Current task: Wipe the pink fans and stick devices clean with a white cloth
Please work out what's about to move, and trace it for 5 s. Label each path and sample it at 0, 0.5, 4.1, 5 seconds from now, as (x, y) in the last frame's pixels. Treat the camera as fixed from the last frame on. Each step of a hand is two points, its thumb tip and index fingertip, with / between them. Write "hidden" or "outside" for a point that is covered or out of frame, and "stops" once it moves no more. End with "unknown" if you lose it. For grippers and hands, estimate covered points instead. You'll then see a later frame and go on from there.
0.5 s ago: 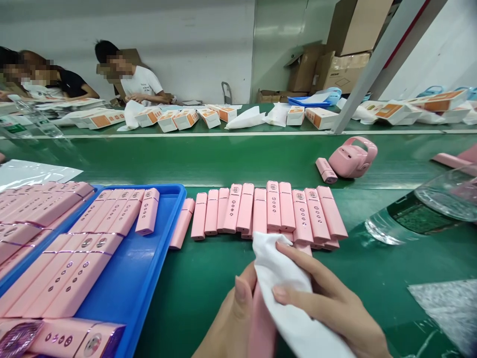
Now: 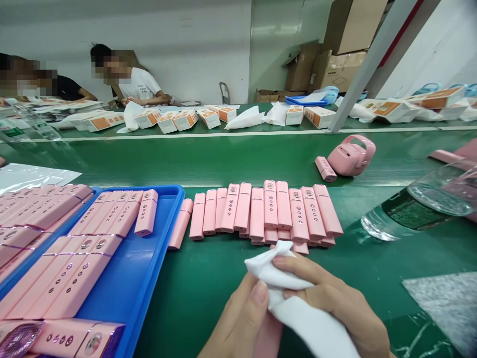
white cloth: (292, 298) (270, 286) hidden (335, 254)
pink stick device: hidden (261, 330) (191, 222) hidden
right hand: (299, 307)/(287, 307) (270, 304)/(263, 268) unknown

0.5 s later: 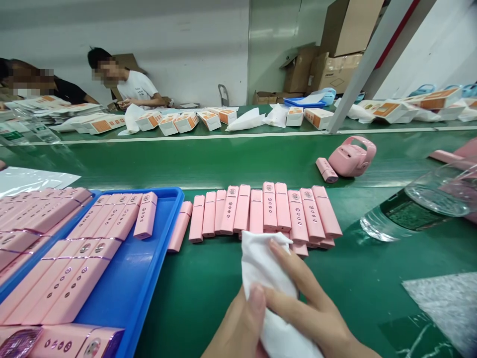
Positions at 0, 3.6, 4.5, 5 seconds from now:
white cloth: (270, 288) hidden (335, 256) (333, 257)
pink stick device: (261, 333) (190, 225) hidden hidden
left hand: (259, 281)/(281, 261) (195, 236)/(201, 218) (270, 299)/(279, 323) (252, 265)/(252, 282)

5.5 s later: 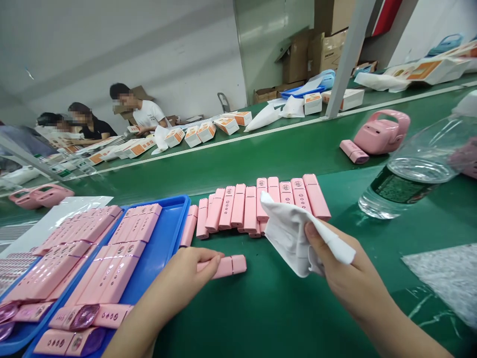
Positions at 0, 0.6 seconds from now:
white cloth: (297, 236) (305, 229)
pink stick device: (222, 266) (233, 277)
left hand: (222, 256)/(228, 266) (239, 281)/(240, 266)
right hand: (301, 224)/(309, 251) (315, 213)/(311, 235)

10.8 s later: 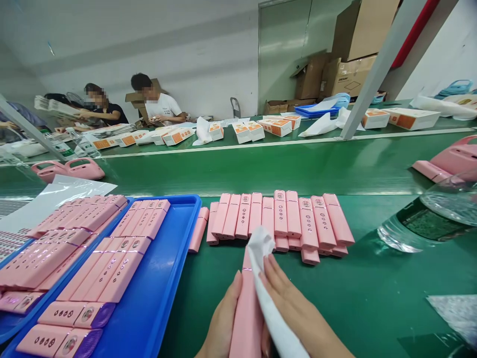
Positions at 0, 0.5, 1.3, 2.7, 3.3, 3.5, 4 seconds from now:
white cloth: (270, 293) (288, 269) (291, 273) (284, 282) (291, 276) (272, 301) (296, 296)
pink stick device: (247, 308) (255, 305) (265, 306) (249, 304) (254, 301) (244, 296) (246, 293)
left hand: (244, 270)/(276, 308) (256, 288)/(273, 296) (266, 282)/(282, 279) (250, 278)/(267, 309) (244, 267)/(275, 303) (234, 264)/(261, 314) (234, 265)/(266, 302)
right hand: (265, 311)/(256, 278) (297, 270)/(272, 262) (294, 292)/(282, 249) (286, 305)/(263, 270) (299, 297)/(272, 288) (275, 334)/(256, 280) (297, 317)/(269, 293)

